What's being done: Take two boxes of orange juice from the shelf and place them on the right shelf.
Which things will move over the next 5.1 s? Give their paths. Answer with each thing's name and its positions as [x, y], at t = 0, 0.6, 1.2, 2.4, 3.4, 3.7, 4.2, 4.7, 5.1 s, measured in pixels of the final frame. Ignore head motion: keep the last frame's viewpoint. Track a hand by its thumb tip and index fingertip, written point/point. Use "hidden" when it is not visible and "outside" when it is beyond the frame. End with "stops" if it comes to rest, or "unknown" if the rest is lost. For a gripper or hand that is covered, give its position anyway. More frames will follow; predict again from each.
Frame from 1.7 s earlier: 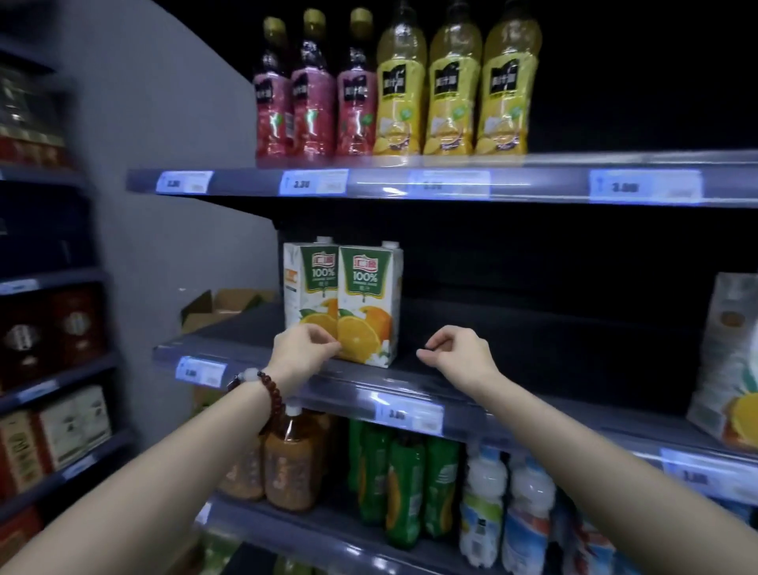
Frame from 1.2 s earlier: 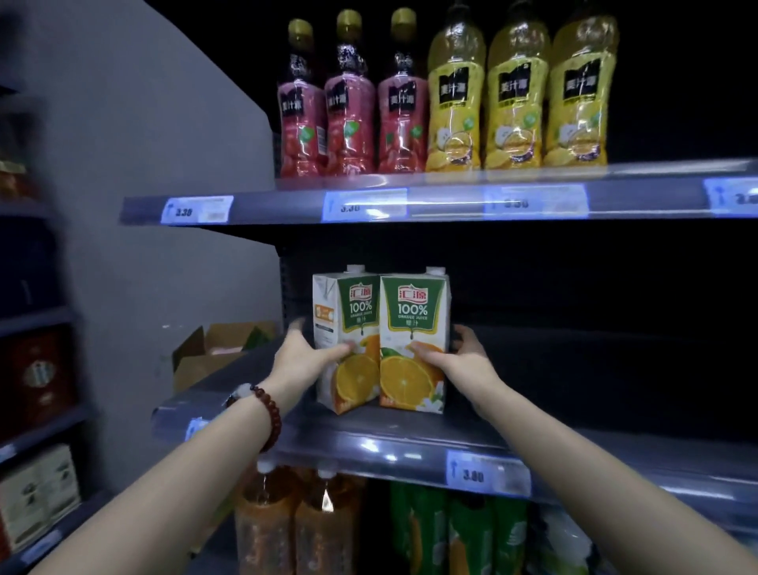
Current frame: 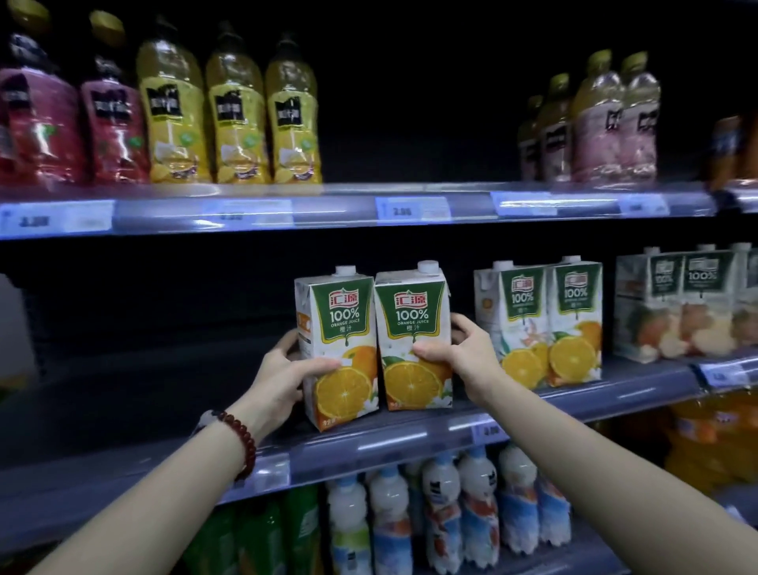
orange juice carton: [338, 350] [368, 349] [370, 347] [352, 349] [358, 346] [354, 349] stops
orange juice carton: [413, 339] [447, 338] [447, 339] [458, 336] [482, 335] [489, 333] stops
left hand: [343, 369]/[321, 332] [374, 363]/[352, 331] [368, 398]/[345, 360] [388, 373]/[341, 349] [400, 373]/[377, 352] [399, 374]/[386, 352] [398, 371]/[375, 378] [505, 364]/[497, 369] [608, 370]/[596, 368]
right hand: [413, 354]/[428, 321] [441, 344]/[446, 335] [456, 368]/[470, 354] [457, 349]/[468, 329] [556, 324]/[591, 307] [547, 340]/[585, 323] [574, 355]/[594, 332] [604, 367]/[610, 360] [694, 370]/[693, 360]

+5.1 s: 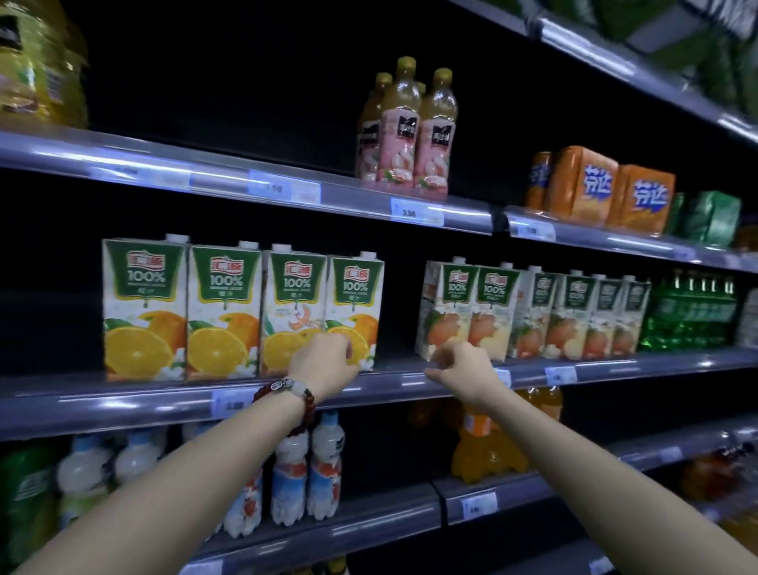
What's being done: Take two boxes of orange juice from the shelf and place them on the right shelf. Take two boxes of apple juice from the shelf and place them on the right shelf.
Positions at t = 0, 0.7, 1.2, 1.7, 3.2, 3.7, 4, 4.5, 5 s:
apple juice carton: [448, 309] [448, 309] [442, 311] [440, 310] [461, 315] [471, 313] stops
apple juice carton: [493, 313] [493, 313] [488, 313] [483, 313] [495, 317] [510, 314] stops
left hand: [351, 360]/[346, 358] [454, 330]/[434, 326] [437, 311]/[428, 299] [434, 312]/[426, 301] [451, 316]/[446, 308] [495, 334]/[492, 343] [550, 354]/[540, 355] [586, 363]/[578, 363] [659, 359]/[647, 360]
right hand: [424, 368]/[433, 360] [514, 337]/[519, 334] [492, 319]/[503, 325] [500, 319]/[494, 315] [527, 345]/[541, 317] [558, 346]/[556, 341] [581, 354]/[581, 356] [605, 355]/[602, 354] [671, 358]/[669, 361]

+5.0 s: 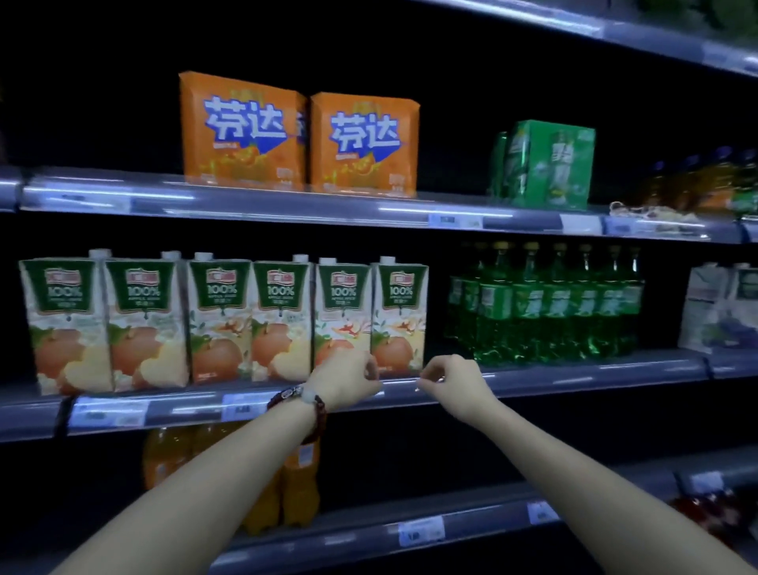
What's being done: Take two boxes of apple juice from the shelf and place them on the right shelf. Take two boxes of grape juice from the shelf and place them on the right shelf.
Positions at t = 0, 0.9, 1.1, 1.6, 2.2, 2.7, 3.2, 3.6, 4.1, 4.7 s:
grape juice carton: [706, 308] [706, 308] [706, 308] [706, 308] [706, 309] [699, 310] [697, 312] [695, 312] [695, 312] [677, 313]
grape juice carton: [741, 311] [741, 311] [741, 311] [741, 311] [741, 311] [740, 309] [742, 310] [745, 310] [757, 309] outside
left hand: [381, 380]/[376, 381] [664, 373]/[648, 371] [717, 377]/[699, 374] [739, 329]/[727, 328] [731, 310]/[685, 308] [724, 310]/[687, 306] [721, 314]/[695, 303] [718, 310]/[701, 308] [719, 317]/[705, 310] outside
right hand: [417, 378]/[423, 381] [708, 382]/[711, 384] [757, 389]/outside outside outside outside/[754, 304] outside/[750, 303] outside/[751, 304] outside outside

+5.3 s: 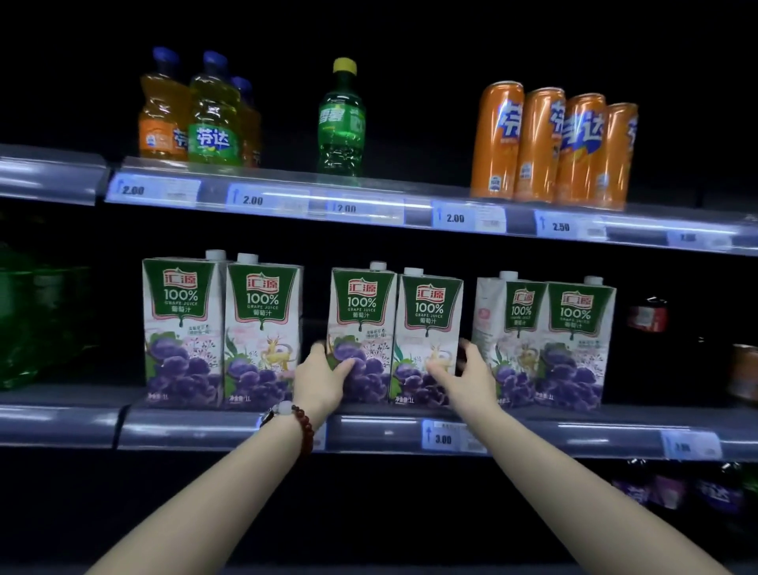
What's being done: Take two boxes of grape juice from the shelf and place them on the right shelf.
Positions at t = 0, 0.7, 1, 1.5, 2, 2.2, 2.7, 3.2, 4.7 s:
grape juice carton: [361, 334] [349, 339] [335, 339] stops
grape juice carton: [426, 339] [415, 341] [404, 341] stops
grape juice carton: [509, 340] [509, 340] [509, 340] [509, 340] [509, 340] [509, 340] [505, 340] [503, 342] [471, 344]
grape juice carton: [574, 345] [574, 345] [574, 345] [574, 345] [574, 345] [574, 345] [573, 345] [568, 347] [534, 347]
left hand: [354, 357]/[336, 357] [335, 360]/[314, 376] [330, 359]/[300, 374] [392, 381]/[372, 381] [513, 386]/[481, 363] [512, 373]/[469, 354] [503, 369]/[470, 353] [489, 364]/[472, 353] [453, 397]/[450, 378]
right hand: [424, 361]/[452, 339] [422, 364]/[440, 335] [409, 358]/[430, 333] [434, 377]/[445, 362] [585, 399]/[598, 394] [601, 391]/[626, 385] [572, 378]/[600, 358] [575, 384]/[584, 353] [522, 392]/[552, 365]

